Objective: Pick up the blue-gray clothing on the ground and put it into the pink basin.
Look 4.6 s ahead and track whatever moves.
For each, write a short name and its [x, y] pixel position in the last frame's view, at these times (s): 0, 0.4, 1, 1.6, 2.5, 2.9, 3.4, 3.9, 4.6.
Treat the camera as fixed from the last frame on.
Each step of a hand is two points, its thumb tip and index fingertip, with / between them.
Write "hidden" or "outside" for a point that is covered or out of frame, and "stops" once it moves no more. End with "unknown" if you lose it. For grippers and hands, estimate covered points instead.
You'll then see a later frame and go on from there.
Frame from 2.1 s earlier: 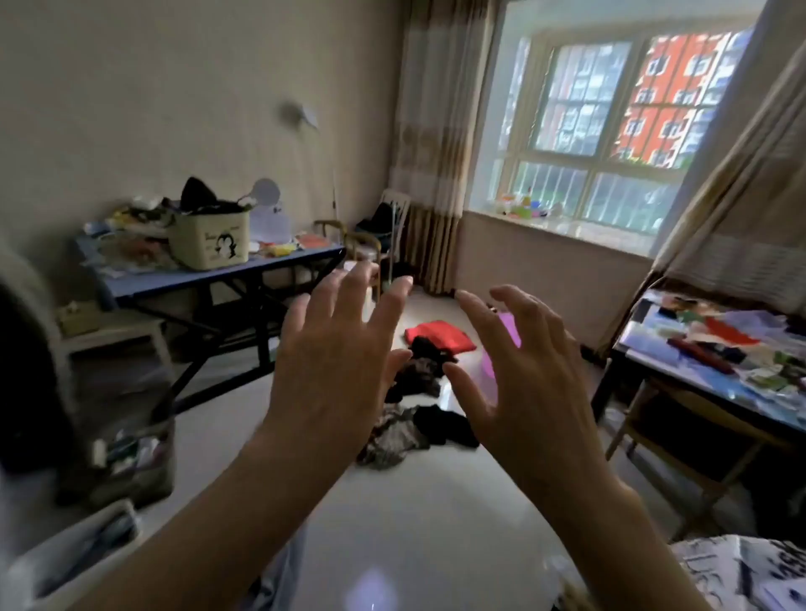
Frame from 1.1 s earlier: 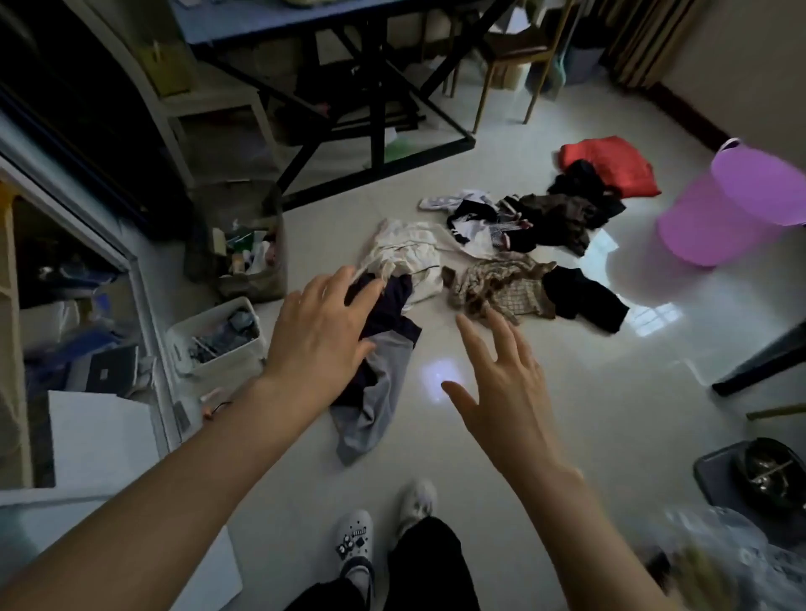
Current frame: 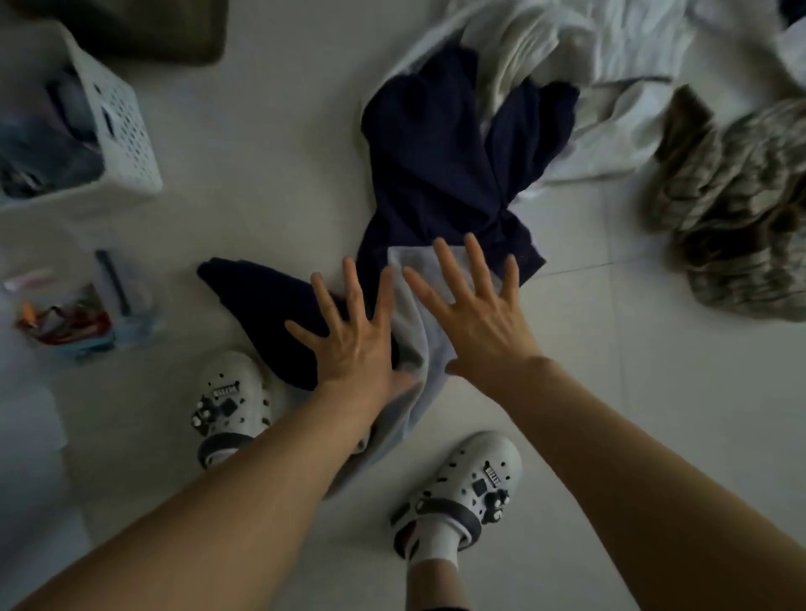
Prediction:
navy and gray garment: [422, 252] [422, 252] [433, 256] outside hidden hidden hidden hidden outside
left hand: [432, 369]/[383, 265] [412, 367]/[382, 295] [434, 284]/[461, 220] unknown
right hand: [441, 353]/[410, 264] [429, 323]/[393, 275] [506, 294]/[496, 232] unknown

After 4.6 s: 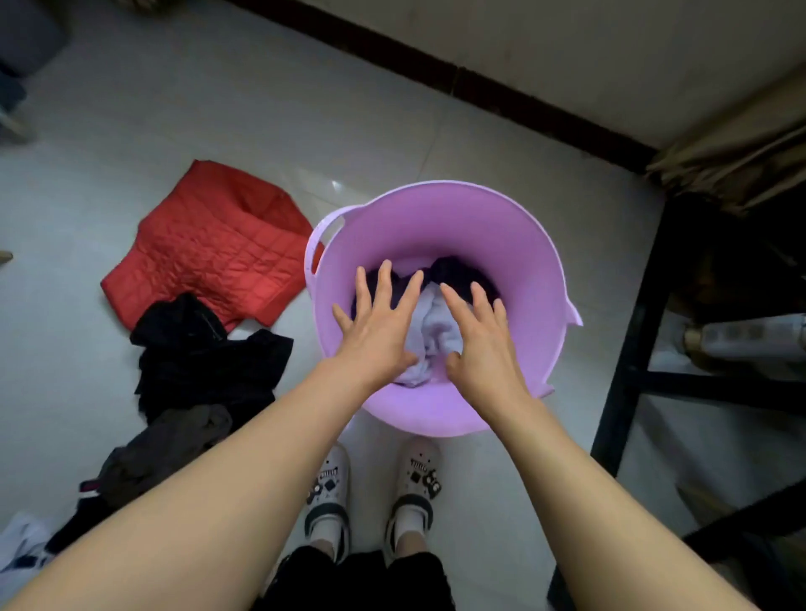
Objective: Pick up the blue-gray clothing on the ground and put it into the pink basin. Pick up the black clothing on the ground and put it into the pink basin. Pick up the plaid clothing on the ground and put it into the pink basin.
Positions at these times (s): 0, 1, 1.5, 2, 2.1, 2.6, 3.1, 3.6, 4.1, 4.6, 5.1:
small black garment: [317, 596] [317, 596] [317, 596] [317, 596] [313, 593] [299, 598] [394, 341] [429, 362] stops
left hand: [414, 355]/[418, 271] outside outside outside/[284, 597] outside/[284, 606] outside [324, 445]/[338, 422] [406, 411]/[412, 343] [227, 574]/[185, 528] outside outside
right hand: [466, 352]/[447, 282] outside outside outside/[306, 586] [328, 608]/[313, 592] outside [431, 460]/[423, 433] [469, 412]/[440, 354] [276, 564]/[214, 529] outside outside

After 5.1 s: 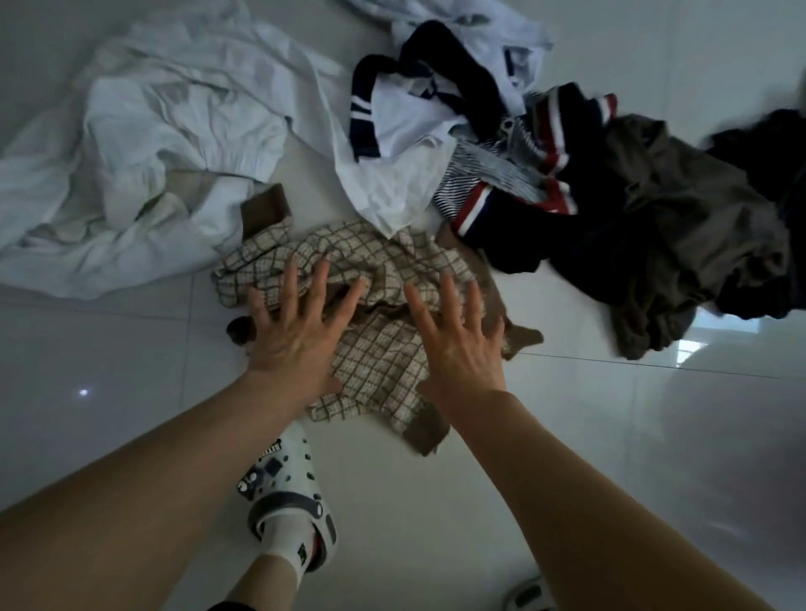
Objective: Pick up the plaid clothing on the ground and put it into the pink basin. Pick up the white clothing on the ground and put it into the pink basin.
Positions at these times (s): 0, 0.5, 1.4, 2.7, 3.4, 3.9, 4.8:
beige plaid garment with brown trim: [371, 321] [371, 321] [774, 304] outside outside outside hidden
left hand: [350, 381]/[356, 274] [343, 359]/[367, 289] outside unknown
right hand: [431, 373]/[415, 280] [407, 359]/[384, 292] outside unknown

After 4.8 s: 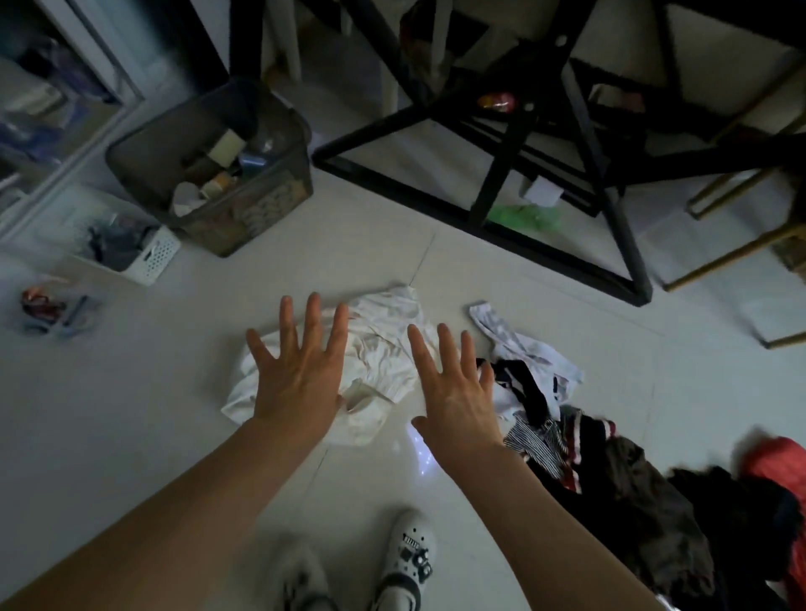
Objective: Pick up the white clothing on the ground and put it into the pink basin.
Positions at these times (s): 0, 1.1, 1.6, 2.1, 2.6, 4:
white garment: [353, 363] [353, 363] [352, 361] [402, 220] [795, 188] hidden
left hand: [354, 392]/[338, 297] [344, 369]/[321, 331] [349, 348]/[350, 323] [389, 245]/[396, 203] [643, 177]/[702, 149] unknown
right hand: [414, 412]/[416, 322] [350, 363]/[344, 318] [370, 348]/[365, 338] [437, 253]/[424, 224] outside unknown

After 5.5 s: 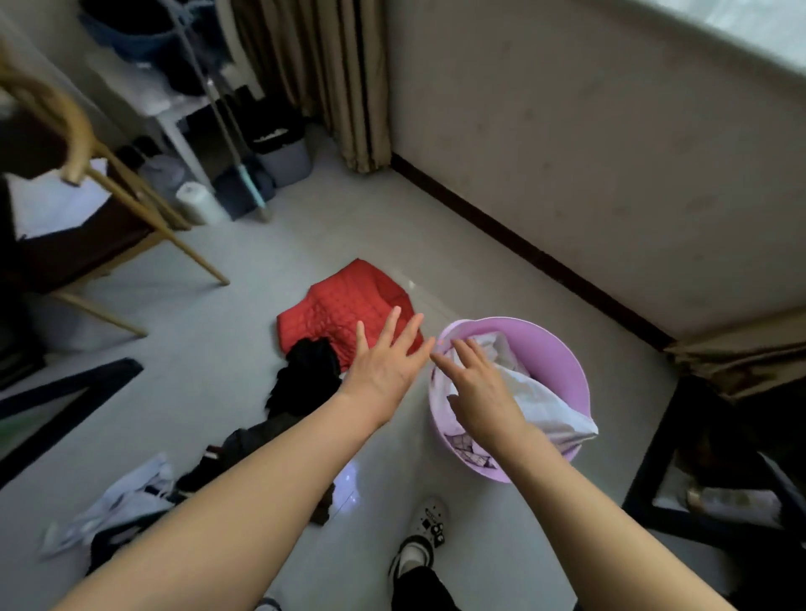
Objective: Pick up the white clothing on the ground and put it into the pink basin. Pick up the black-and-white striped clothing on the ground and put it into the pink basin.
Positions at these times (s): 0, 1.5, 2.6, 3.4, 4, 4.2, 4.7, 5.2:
black-and-white striped clothing bundle: [145, 504] [145, 504] [168, 535] [17, 503] [136, 464] [248, 445] [566, 415] [664, 332]
left hand: [390, 378]/[429, 329] [143, 564]/[119, 515] [131, 551]/[135, 532] outside outside outside/[18, 454] [635, 403]/[713, 381] outside
right hand: [464, 402]/[438, 357] [182, 548]/[143, 516] [158, 540]/[145, 534] outside outside [3, 531]/[44, 501] [794, 464]/[739, 454] outside

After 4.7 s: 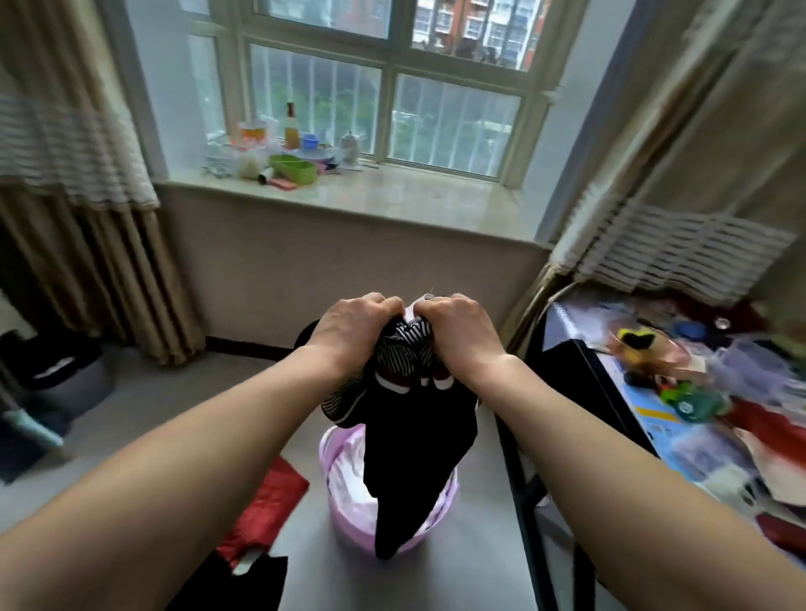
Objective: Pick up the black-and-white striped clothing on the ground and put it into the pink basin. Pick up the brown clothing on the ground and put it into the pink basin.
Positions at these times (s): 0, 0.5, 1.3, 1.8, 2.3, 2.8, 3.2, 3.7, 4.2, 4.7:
black-and-white striped clothing bundle: [409, 397] [434, 341] [379, 479] stops
brown garment: outside outside outside outside outside outside outside outside outside [284, 441]
left hand: [390, 325]/[404, 312] [420, 261]/[432, 254] [385, 386]/[398, 360] [262, 432]/[253, 390] outside outside outside outside outside [265, 448]/[275, 442]
right hand: [427, 320]/[420, 327] [449, 257]/[446, 261] [419, 390]/[408, 373] [299, 437]/[265, 391] outside outside outside outside outside [304, 462]/[299, 445]

